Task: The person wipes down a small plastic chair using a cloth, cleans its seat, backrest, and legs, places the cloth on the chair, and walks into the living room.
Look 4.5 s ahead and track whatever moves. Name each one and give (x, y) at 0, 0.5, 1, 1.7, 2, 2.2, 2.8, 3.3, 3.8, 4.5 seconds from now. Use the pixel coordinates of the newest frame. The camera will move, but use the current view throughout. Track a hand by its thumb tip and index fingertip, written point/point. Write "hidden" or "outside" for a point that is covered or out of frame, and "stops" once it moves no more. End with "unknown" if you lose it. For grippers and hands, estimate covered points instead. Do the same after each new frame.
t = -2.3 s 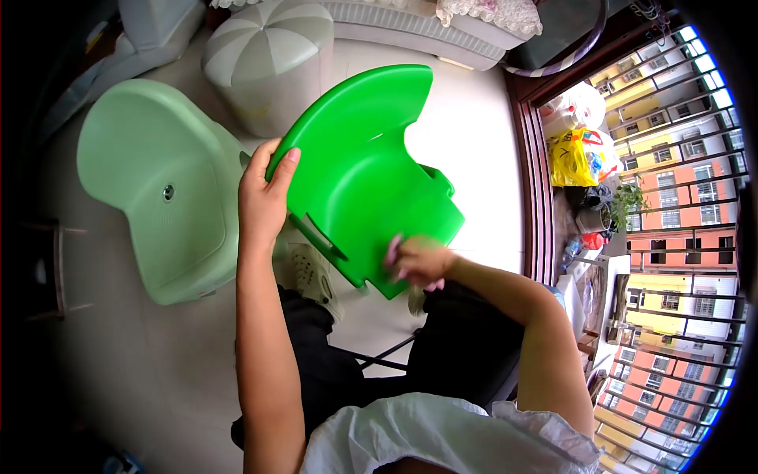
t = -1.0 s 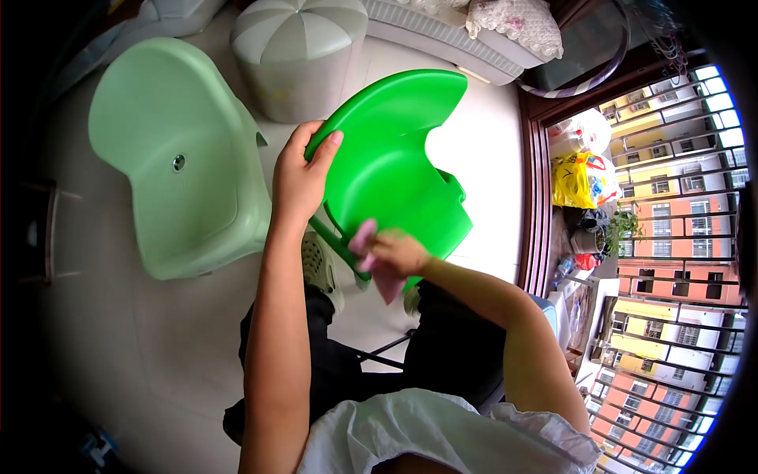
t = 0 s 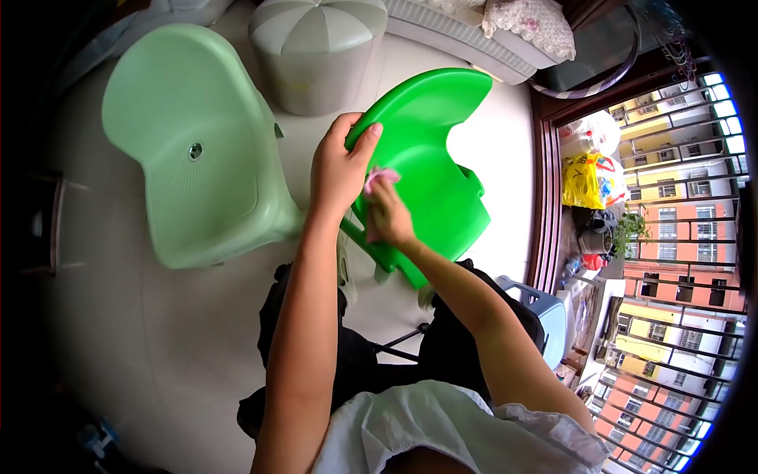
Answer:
bright green plastic chair: (420, 175) (415, 178) (443, 173) (449, 168) (459, 164) (444, 157) (460, 168) (456, 162) (445, 154) (457, 169)
pink cloth: (379, 185) (414, 262) (356, 143) (401, 88) (433, 82) (490, 90) (444, 120) (380, 176) (492, 82) (382, 191)
left hand: (379, 125)/(368, 126) (382, 128)/(374, 129) (318, 107)/(361, 118) (331, 112)/(370, 125) (373, 126)/(380, 131) (381, 128)/(383, 135) (387, 131)/(388, 137) (376, 129)/(382, 140) stops
right hand: (374, 207)/(373, 186) (438, 275)/(426, 275) (342, 193)/(349, 145) (387, 125)/(401, 84) (426, 101)/(442, 75) (479, 96)/(500, 88) (426, 127)/(445, 118) (369, 198)/(376, 168) (481, 82)/(496, 75) (400, 177)/(392, 160)

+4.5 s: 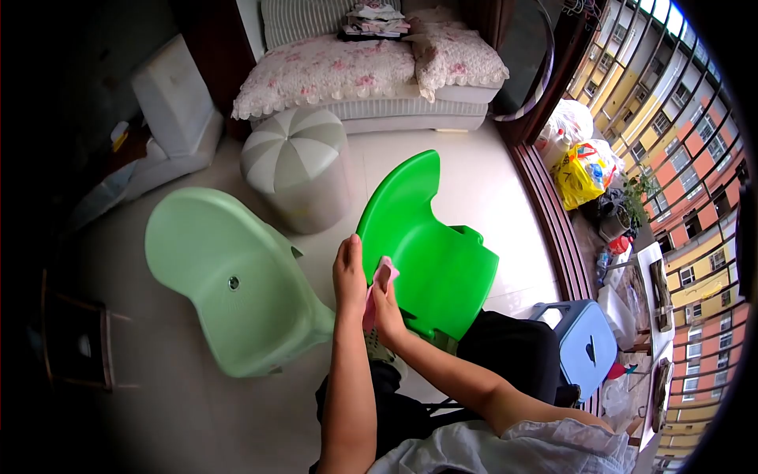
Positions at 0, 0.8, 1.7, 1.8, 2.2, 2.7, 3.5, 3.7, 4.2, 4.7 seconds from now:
pink cloth: (381, 278) (375, 181) (406, 202) (381, 239) (417, 161) (388, 268) (357, 247) (408, 157) (392, 265) (445, 273)
left hand: (353, 237)/(364, 242) (315, 240)/(363, 233) (359, 238)/(367, 236) (345, 237)/(362, 234) (364, 239)/(369, 234) (364, 240)/(372, 236) (330, 240)/(361, 230) (369, 240)/(374, 237) (371, 242)/(376, 237) (369, 261)/(365, 244)
right hand: (388, 264)/(382, 252) (378, 198)/(379, 176) (400, 211)/(408, 194) (377, 258)/(381, 231) (414, 171)/(419, 150) (383, 272)/(384, 258) (354, 264)/(352, 245) (406, 172)/(412, 150) (382, 275)/(387, 260) (457, 254)/(449, 257)

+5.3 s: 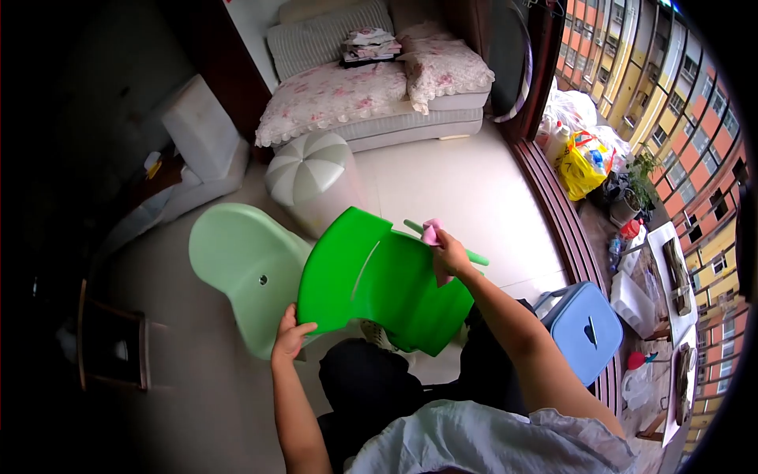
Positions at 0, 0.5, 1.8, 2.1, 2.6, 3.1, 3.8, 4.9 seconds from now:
bright green plastic chair: (381, 282) (384, 294) (390, 295) (389, 291) (389, 290) (391, 288) (396, 267) (406, 278)
pink cloth: (434, 241) (438, 249) (332, 234) (358, 228) (392, 242) (431, 260) (416, 230) (469, 260)
left hand: (315, 325)/(309, 305) (307, 341)/(301, 322) (341, 258)/(327, 247) (341, 259)/(322, 259) (341, 259)/(319, 263) (339, 263)/(321, 265) (343, 271)/(314, 272) (343, 260)/(318, 261)
right hand: (433, 244)/(432, 233) (438, 244)/(436, 242) (350, 257)/(333, 234) (364, 250)/(358, 230) (391, 248)/(393, 235) (433, 266)/(437, 253) (417, 237)/(413, 238) (472, 258)/(468, 262)

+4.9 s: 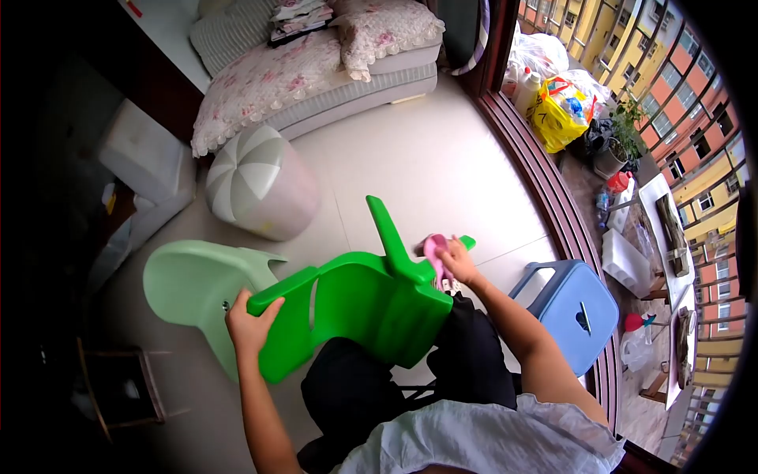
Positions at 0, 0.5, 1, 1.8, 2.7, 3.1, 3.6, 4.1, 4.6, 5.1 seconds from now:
pink cloth: (435, 254) (466, 231) (367, 254) (375, 245) (427, 252) (427, 250) (426, 248) (425, 250) (426, 249) (449, 248)
left hand: (279, 300)/(253, 308) (277, 304)/(252, 312) (278, 306)/(255, 314) (280, 299)/(256, 307) (275, 307)/(254, 309) (286, 307)/(251, 281) unknown
right hand: (438, 253)/(434, 255) (471, 222)/(468, 232) (373, 255)/(365, 248) (383, 257)/(370, 246) (430, 259)/(430, 262) (433, 252)/(433, 256) (430, 251)/(426, 252) (431, 251)/(429, 256) (430, 251)/(431, 257) (447, 254)/(443, 253)

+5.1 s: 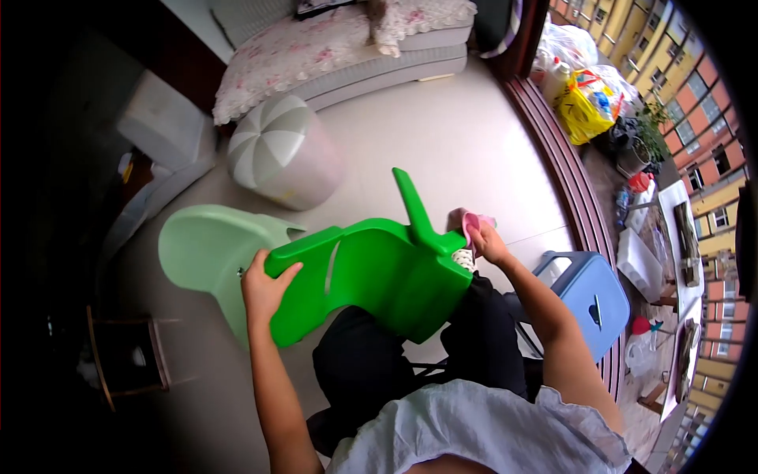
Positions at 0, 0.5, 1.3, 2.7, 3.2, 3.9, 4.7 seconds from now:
bright green plastic chair: (370, 275) (371, 269) (357, 270) (361, 277) (348, 265) (345, 286) (346, 300)
pink cloth: (471, 226) (425, 242) (401, 209) (430, 234) (392, 186) (329, 230) (305, 264)
left hand: (298, 265)/(276, 261) (296, 262)/(277, 248) (297, 270)/(273, 232) (264, 252)/(277, 266) (266, 254)/(268, 275) (258, 245)/(277, 266) (261, 246)/(273, 267)
right hand: (469, 233)/(464, 231) (436, 253)/(422, 231) (404, 218)/(400, 215) (440, 238)/(428, 226) (398, 192)/(387, 185) (338, 239)/(323, 217) (315, 263)/(297, 246)

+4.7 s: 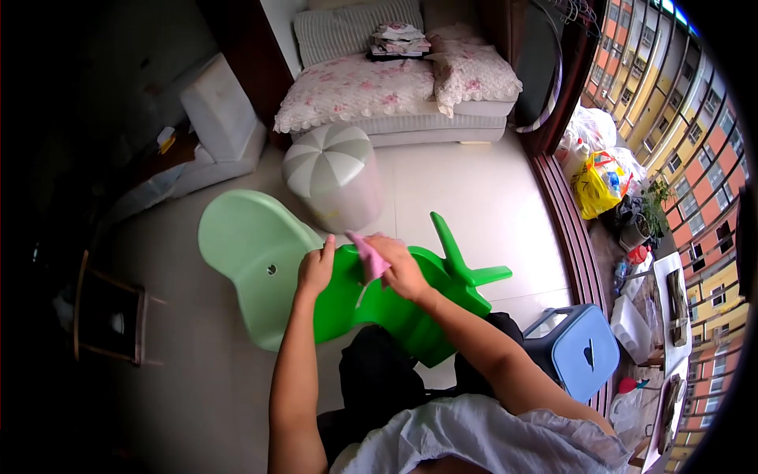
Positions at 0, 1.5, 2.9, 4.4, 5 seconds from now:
bright green plastic chair: (391, 302) (402, 292) (410, 290) (451, 239) (466, 167)
pink cloth: (371, 260) (468, 266) (484, 279) (489, 246) (458, 219)
left hand: (331, 236)/(329, 261) (327, 239)/(332, 261) (323, 241)/(327, 260) (422, 193)/(412, 187) (458, 143)/(453, 133)
right hand: (379, 261)/(369, 242) (472, 286)/(474, 261) (490, 280)/(485, 272) (497, 261)/(497, 245) (447, 240)/(443, 223)

